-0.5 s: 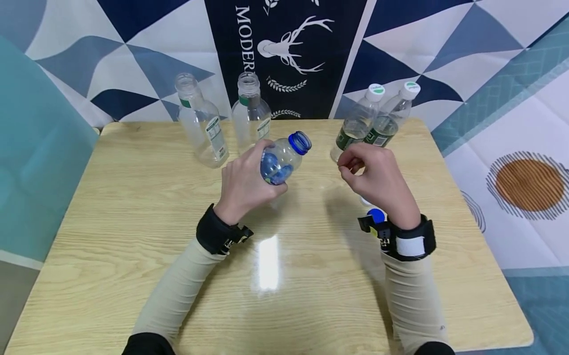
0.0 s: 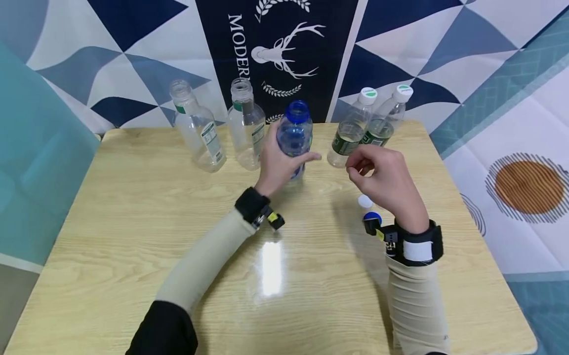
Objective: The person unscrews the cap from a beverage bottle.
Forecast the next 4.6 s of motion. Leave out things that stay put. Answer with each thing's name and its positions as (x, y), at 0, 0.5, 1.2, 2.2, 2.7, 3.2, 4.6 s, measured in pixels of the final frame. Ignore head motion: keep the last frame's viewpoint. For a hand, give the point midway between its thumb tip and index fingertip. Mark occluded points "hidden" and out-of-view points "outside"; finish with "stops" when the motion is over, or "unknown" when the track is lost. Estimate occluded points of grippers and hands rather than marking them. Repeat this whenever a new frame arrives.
clear bottle with green label: (349, 133) (349, 133) (349, 133) (349, 133) (349, 133) (354, 128) (277, 184)
white cap with green logo: (368, 96) (368, 96) (368, 96) (368, 96) (368, 96) (368, 96) (329, 173)
left hand: (311, 136) (317, 123) (310, 157) (330, 164) (367, 117) (373, 124) (292, 174)
right hand: (360, 168) (368, 167) (360, 170) (385, 168) (410, 163) (405, 164) (346, 169)

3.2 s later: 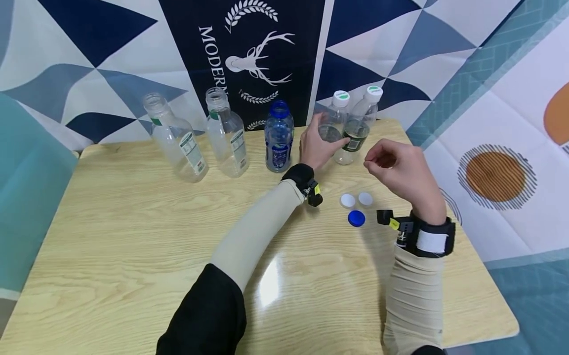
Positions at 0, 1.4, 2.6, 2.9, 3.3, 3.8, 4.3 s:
clear bottle with green label: (330, 130) (257, 189) stops
white cap with green logo: (340, 99) (303, 176) (298, 175) (297, 174) stops
left hand: (347, 125) (270, 178) (270, 184) stops
right hand: (377, 163) (321, 170) (319, 172) (318, 172) (307, 167) (306, 163) (310, 167)

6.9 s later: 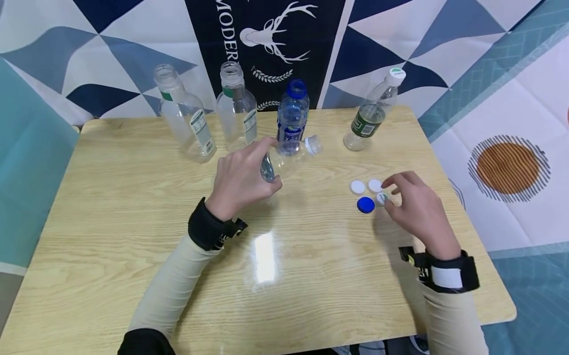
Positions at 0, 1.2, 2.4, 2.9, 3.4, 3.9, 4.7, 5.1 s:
clear bottle with green label: (269, 167) (340, 120) (334, 119) stops
clear bottle with green label: (370, 115) (370, 115) (370, 115) (370, 115) (370, 115) (370, 115) (386, 128) (339, 168)
white cap with green logo: (396, 76) (396, 76) (396, 76) (396, 76) (396, 76) (396, 76) (424, 85) (383, 135)
left hand: (285, 161) (352, 120) (325, 160) (295, 161) (384, 138) (391, 112) (401, 122) (361, 165)
right hand: (392, 193) (402, 145) (381, 153) (349, 165) (440, 148) (445, 146) (443, 145) (415, 129)

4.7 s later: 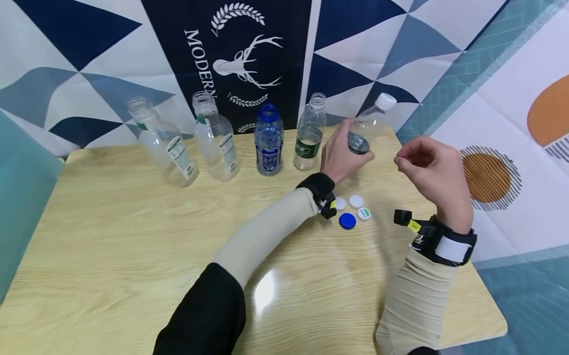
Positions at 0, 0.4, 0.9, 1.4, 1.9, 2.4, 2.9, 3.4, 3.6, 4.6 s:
clear bottle with green label: (357, 143) (312, 183) (258, 191) (249, 189) (248, 193) (249, 192) (246, 189) stops
white cap with green logo: (385, 103) (347, 151) (299, 176) (294, 174) (287, 175) (294, 177) (290, 172) (288, 167) stops
left hand: (370, 137) (333, 179) (275, 184) (266, 180) (270, 190) (268, 186) (263, 183) (265, 186) (261, 181) (260, 180)
right hand: (405, 158) (376, 144) (313, 169) (314, 170) (308, 172) (314, 170) (311, 171) (298, 169) (295, 161) (296, 163)

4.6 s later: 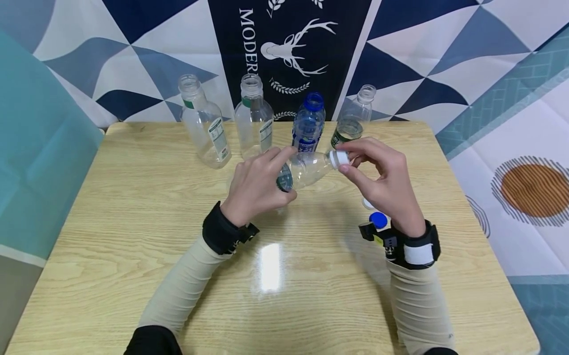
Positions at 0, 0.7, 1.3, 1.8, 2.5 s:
clear bottle with green label: (284, 177) (286, 178) (287, 176) (284, 173) (225, 172)
white cap with green logo: (341, 159) (343, 159) (361, 174) (370, 183) (372, 189)
left hand: (303, 171) (304, 171) (305, 172) (301, 166) (251, 164)

